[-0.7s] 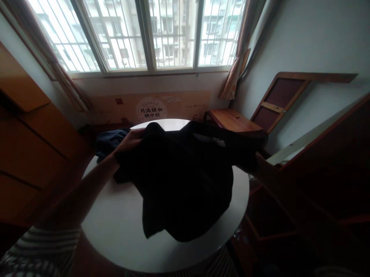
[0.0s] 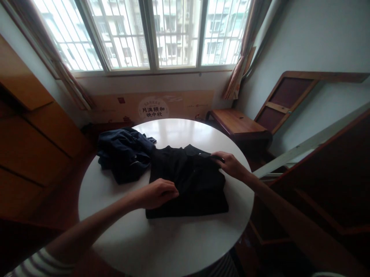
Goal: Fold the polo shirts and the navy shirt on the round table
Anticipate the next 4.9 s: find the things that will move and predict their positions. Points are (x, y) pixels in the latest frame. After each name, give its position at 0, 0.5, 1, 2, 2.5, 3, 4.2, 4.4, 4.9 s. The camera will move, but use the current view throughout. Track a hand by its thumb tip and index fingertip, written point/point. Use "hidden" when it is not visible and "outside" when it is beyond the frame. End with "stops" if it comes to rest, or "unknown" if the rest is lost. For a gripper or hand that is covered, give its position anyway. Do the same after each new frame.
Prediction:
black polo shirt with striped sleeve: (190, 181) (188, 187) (179, 152) (183, 177) (194, 196) (189, 194) (188, 180) (186, 177) (187, 173)
left hand: (177, 195)/(176, 200) (177, 151)/(176, 147) (161, 130)/(159, 128) (181, 237)/(183, 240) (181, 156)/(179, 151) (168, 179)/(166, 184) (175, 138)/(173, 136) (178, 161)/(176, 164) (151, 210)/(166, 202)
right hand: (214, 159)/(208, 157) (222, 163)/(213, 158) unknown

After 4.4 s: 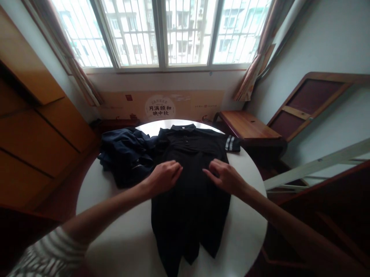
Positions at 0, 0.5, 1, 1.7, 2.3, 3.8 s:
black polo shirt with striped sleeve: (190, 189) (190, 185) (190, 201) (186, 187) (186, 189) (188, 202)
left hand: (182, 170)/(179, 173) (148, 226)/(166, 218) (157, 180)/(157, 182) (140, 134)/(138, 135) (151, 143)/(152, 142) (119, 260)/(127, 261)
right hand: (203, 171)/(208, 173) (240, 232)/(221, 228) (229, 200)/(226, 202) unknown

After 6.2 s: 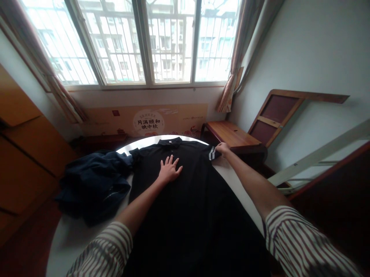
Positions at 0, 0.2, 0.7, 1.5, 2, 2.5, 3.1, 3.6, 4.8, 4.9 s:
black polo shirt with striped sleeve: (186, 202) (186, 202) (181, 199) (180, 206) (180, 207) (182, 206) (184, 217) (184, 222) (182, 197) (183, 199)
right hand: (212, 145)/(214, 145) (204, 146)/(205, 141) (189, 150)/(190, 146) (170, 182)/(168, 172) unknown

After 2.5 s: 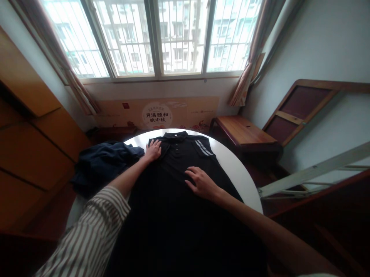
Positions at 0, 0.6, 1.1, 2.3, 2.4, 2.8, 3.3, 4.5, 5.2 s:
black polo shirt with striped sleeve: (184, 199) (183, 208) (183, 213) (184, 190) (184, 192) (215, 214) (226, 214) (225, 214) (217, 199)
left hand: (162, 147)/(162, 142) outside/(137, 272) outside (153, 144)/(150, 142) (154, 141)/(152, 140) (188, 121)/(185, 118) (212, 128)/(209, 127) (192, 206)/(194, 205) (199, 146)/(199, 142)
right hand: (186, 181)/(184, 173) (261, 251)/(263, 224) (266, 258)/(264, 235) unknown

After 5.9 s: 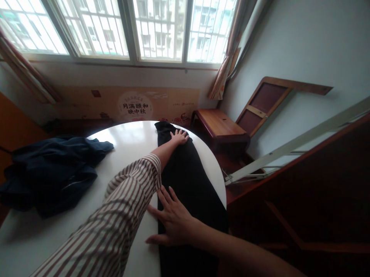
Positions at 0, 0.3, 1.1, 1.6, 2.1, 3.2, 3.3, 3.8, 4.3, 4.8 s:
black polo shirt with striped sleeve: (186, 186) (183, 189) (187, 210) (187, 213) (173, 251) (175, 167) (174, 167) (173, 166) (170, 181) (166, 180)
left hand: (190, 136)/(186, 132) (189, 145)/(192, 142) (166, 275)/(178, 275) outside (118, 231)/(126, 227) (157, 149)/(150, 149) (159, 154)/(154, 155) (162, 158)/(156, 145) (145, 156)/(143, 151) (151, 167)/(153, 157)
right hand: (147, 248)/(145, 204) (185, 213)/(181, 200) (235, 249)/(227, 232) (243, 258)/(229, 247) unknown

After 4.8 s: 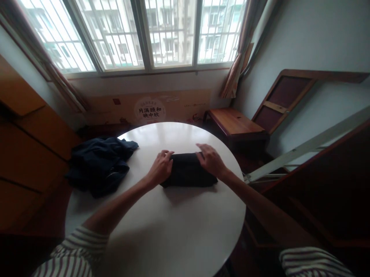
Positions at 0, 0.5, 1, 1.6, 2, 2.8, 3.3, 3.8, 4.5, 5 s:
black polo shirt with striped sleeve: (188, 170) (189, 170) (196, 169) (197, 168) (206, 162) (215, 155) (213, 158) stops
navy shirt: (101, 164) (101, 164) (101, 164) (101, 164) (101, 164) (101, 164) (100, 163) (101, 162) (169, 196) (162, 150)
left hand: (173, 161)/(174, 152) (180, 181)/(177, 163) (170, 160)/(181, 158) (193, 191)/(196, 175) (197, 181)/(207, 170) (219, 193)/(216, 176) (116, 149)/(118, 148) (123, 137)/(124, 138) (132, 174)/(131, 163) (100, 137)/(104, 130)
right hand: (195, 154)/(194, 144) (194, 158)/(193, 152) (208, 169)/(213, 168) (197, 151)/(204, 154) (208, 147)/(209, 143) (205, 148)/(204, 142) (169, 167)/(172, 168) (166, 164)/(168, 167) (197, 137)/(196, 136) (212, 122)/(211, 123)

